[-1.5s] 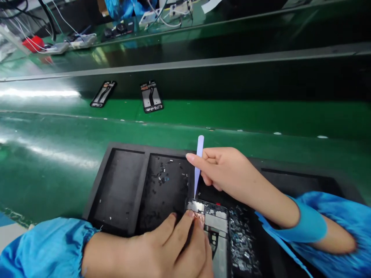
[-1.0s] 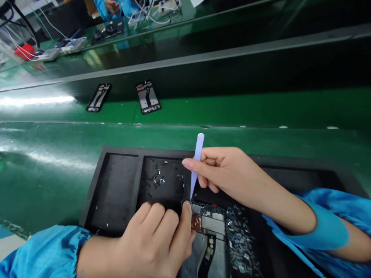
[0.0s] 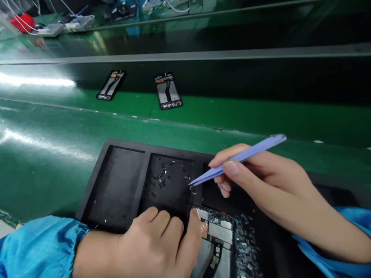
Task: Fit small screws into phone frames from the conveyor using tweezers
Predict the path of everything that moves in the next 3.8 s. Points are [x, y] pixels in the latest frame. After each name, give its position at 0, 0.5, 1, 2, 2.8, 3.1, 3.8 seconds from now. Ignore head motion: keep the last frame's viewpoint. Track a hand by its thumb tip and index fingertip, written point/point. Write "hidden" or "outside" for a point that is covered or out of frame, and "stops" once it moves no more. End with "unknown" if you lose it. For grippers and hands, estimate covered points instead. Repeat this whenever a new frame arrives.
lavender tweezers: [239, 158] [228, 162] [227, 163] [213, 180] [211, 178] [240, 166] [256, 163]
black and silver phone frame: [213, 247] [210, 243] [210, 242] [200, 238] [199, 240] [201, 242] [206, 255]
left hand: [192, 234]/[196, 213] [195, 232]/[194, 196] [195, 231]/[194, 197] [186, 238]/[197, 218] [186, 238]/[198, 217] [191, 248]/[197, 218] [174, 175]/[162, 189]
right hand: [218, 166]/[212, 172] [206, 173]/[212, 180] [204, 174]/[210, 180] [197, 179]/[185, 172] [195, 176]/[185, 172] [210, 166]/[210, 181] [223, 167]/[219, 176]

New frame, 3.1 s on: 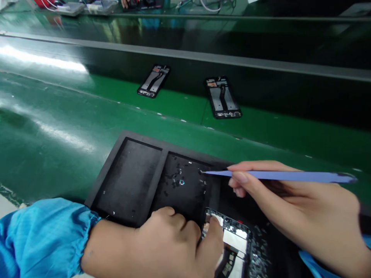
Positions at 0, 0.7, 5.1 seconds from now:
lavender tweezers: [279, 176] [307, 176] [232, 221]
black and silver phone frame: [225, 248] [235, 263] hidden
left hand: [205, 251]/[215, 223] [200, 176]/[183, 189] unknown
right hand: [241, 172]/[238, 187] [265, 176]/[255, 184] [206, 219]/[202, 231]

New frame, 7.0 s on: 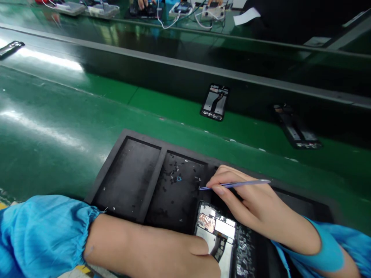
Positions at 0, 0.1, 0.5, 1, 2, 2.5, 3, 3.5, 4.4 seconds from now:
lavender tweezers: [235, 185] [236, 185] [272, 189] [254, 189] [266, 181] [294, 167] [327, 140] [296, 138] outside
black and silver phone frame: [215, 242] [215, 242] [219, 247] [223, 250] [226, 251] [226, 250] [225, 244] [236, 217] [235, 108]
black and silver phone frame: [215, 102] [215, 102] [215, 102] [215, 102] [215, 102] [215, 102] [215, 102] [215, 102] [239, 104]
left hand: outside outside/[191, 277] [206, 233]/[208, 219] [204, 227]/[211, 210] [207, 227]/[213, 208] [206, 230]/[215, 209] [190, 235]/[200, 216] [193, 214]/[229, 181] [291, 103]/[276, 88]
right hand: [216, 185]/[208, 187] [216, 186]/[208, 186] [234, 192]/[244, 196] [228, 194]/[241, 200] [240, 179]/[252, 195] [262, 162]/[271, 182] [349, 122]/[313, 134] [307, 128]/[288, 132] outside

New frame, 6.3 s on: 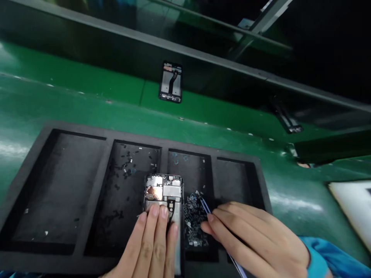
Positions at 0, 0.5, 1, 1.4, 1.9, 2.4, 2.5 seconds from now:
lavender tweezers: [223, 238] [214, 236] [261, 192] [184, 150] [186, 155] [203, 146] [186, 153]
right hand: [209, 225]/[208, 226] [219, 237]/[197, 221] [174, 191]/[187, 193] [150, 161]/[164, 177] [148, 171]/[156, 171] [160, 154]/[157, 154] [151, 158]/[144, 153]

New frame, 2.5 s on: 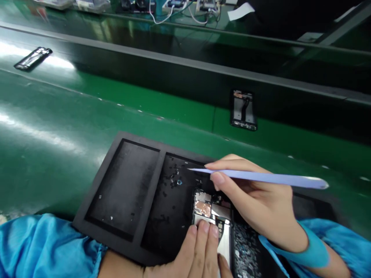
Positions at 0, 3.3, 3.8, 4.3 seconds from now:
lavender tweezers: [258, 177] [225, 160] [243, 166] [256, 155]
right hand: [212, 174]/[207, 169] [204, 162]/[199, 169] [218, 169]/[211, 169] [232, 155]/[224, 163]

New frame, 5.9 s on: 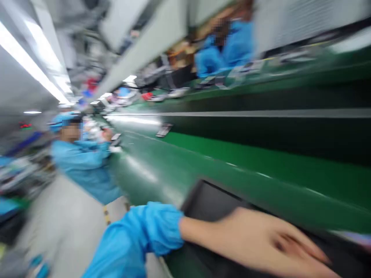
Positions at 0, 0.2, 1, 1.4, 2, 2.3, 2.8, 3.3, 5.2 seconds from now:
black and silver phone frame: [164, 130] [164, 130] [164, 130] [164, 130] [164, 130] [164, 130] [164, 130] [164, 130] [196, 121]

